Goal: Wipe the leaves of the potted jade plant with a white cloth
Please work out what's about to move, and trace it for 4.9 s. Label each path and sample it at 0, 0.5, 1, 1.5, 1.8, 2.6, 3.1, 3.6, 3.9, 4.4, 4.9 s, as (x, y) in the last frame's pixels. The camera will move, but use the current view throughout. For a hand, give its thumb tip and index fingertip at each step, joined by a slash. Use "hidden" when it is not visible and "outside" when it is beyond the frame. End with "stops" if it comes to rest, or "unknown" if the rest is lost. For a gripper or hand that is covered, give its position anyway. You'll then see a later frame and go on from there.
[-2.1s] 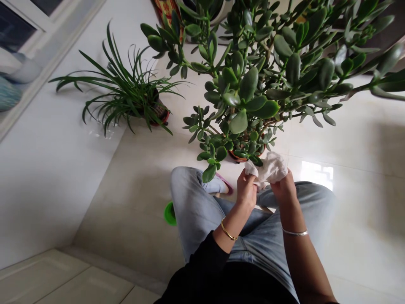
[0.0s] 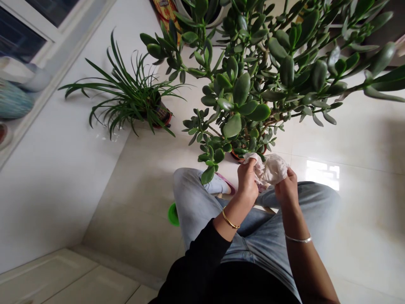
white cloth: (268, 170) (270, 177) (268, 187) (261, 177) (246, 164) (249, 157) (251, 155) (251, 153) (252, 154) (258, 169) (267, 183)
left hand: (257, 154)/(256, 160) (258, 173)/(255, 170) (239, 182)/(247, 181) (242, 181)/(236, 176) (239, 167)/(229, 159) (249, 163)/(243, 150) (250, 163)/(245, 149) (250, 160)/(245, 147) (250, 160)/(245, 147) (243, 173)/(235, 161) (228, 175)/(238, 171)
right hand: (274, 165)/(273, 164) (289, 163)/(279, 163) unknown

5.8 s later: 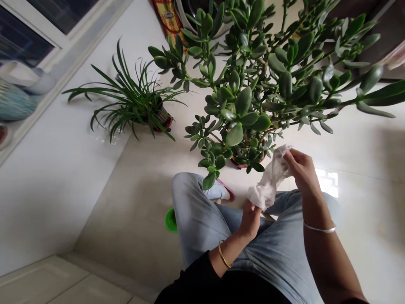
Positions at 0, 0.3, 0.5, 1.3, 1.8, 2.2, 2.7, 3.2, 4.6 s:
white cloth: (270, 179) (271, 189) (271, 188) (254, 169) (254, 170) (254, 169) stops
left hand: (263, 198)/(261, 192) (265, 202)/(264, 194) (261, 198)/(265, 194) (246, 168)/(246, 169) (248, 171)/(246, 172) (247, 172)/(246, 173) (247, 171)/(246, 173) (247, 171)/(246, 172) (247, 170)/(248, 170)
right hand: (282, 151)/(280, 160) (263, 149)/(268, 158) (266, 146)/(271, 155) (253, 148)/(255, 150) (256, 154)/(257, 152) (255, 153)/(257, 151) (254, 149)/(259, 152) (257, 153)/(257, 151) (254, 146)/(263, 151)

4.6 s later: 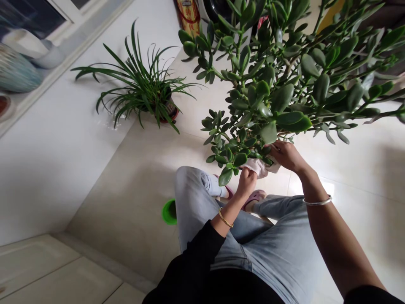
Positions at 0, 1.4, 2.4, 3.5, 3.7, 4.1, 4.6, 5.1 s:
white cloth: (261, 168) (260, 180) (253, 167) (256, 170) (255, 170) (256, 170) stops
left hand: (255, 171)/(257, 170) (241, 174)/(242, 175) (257, 164)/(252, 167) (262, 166)/(256, 168) (263, 164)/(258, 166) (265, 167)/(260, 165) unknown
right hand: (267, 147)/(275, 154) (274, 177)/(269, 173) (258, 169)/(259, 170) (262, 169)/(261, 168) (262, 172)/(262, 167) (264, 169)/(262, 168) (265, 169)/(267, 165) (266, 170)/(268, 168)

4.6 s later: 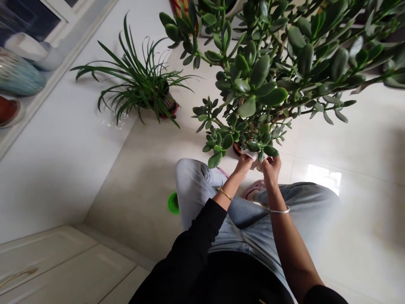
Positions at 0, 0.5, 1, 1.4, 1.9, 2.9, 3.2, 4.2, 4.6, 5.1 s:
right hand: (261, 156)/(263, 152) (262, 157)/(264, 156) (262, 161)/(264, 157) (262, 167)/(265, 165) unknown

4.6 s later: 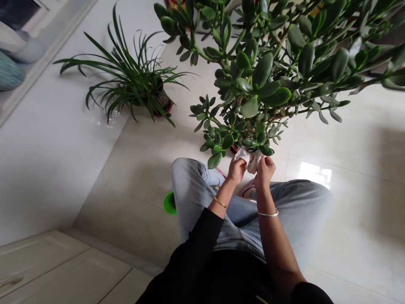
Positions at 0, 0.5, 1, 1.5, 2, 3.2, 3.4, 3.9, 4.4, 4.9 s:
white cloth: (250, 158) (252, 158) (253, 158) (253, 157) (252, 158) (254, 156) (254, 156) (254, 157) (252, 164) (252, 168)
left hand: (248, 160)/(248, 154) (256, 152)/(250, 149) (255, 151)/(251, 148) (253, 150)/(249, 150) (251, 151)/(249, 149) (257, 149)/(250, 147) (257, 148)/(249, 145) (254, 152)/(250, 148) (244, 152)/(242, 157) (234, 155)/(234, 156)
right hand: (260, 154)/(259, 161) (259, 154)/(260, 163) (259, 155)/(259, 161) (258, 154)/(258, 160) (258, 154)/(258, 160) (257, 157)/(258, 162) (257, 158)/(258, 164) (257, 158)/(257, 161) (255, 165)/(255, 164) (257, 174)/(257, 170)

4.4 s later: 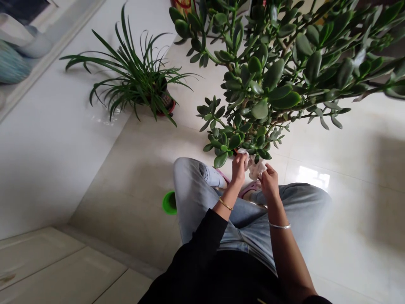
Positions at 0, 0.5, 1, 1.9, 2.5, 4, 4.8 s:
white cloth: (254, 165) (254, 169) (262, 157) (264, 157) (262, 150) (274, 153) (263, 147)
left hand: (247, 153)/(245, 158) (237, 156)/(236, 157) (246, 146)/(243, 150) (255, 150)/(246, 148) (251, 153)/(242, 153) (252, 153)/(245, 154) (256, 152)/(248, 150)
right hand: (257, 167)/(257, 166) (258, 175)/(259, 172) (265, 155)/(261, 155) (263, 159)/(260, 158) (263, 154)/(263, 157) (282, 152)/(278, 156) (264, 144)/(263, 150)

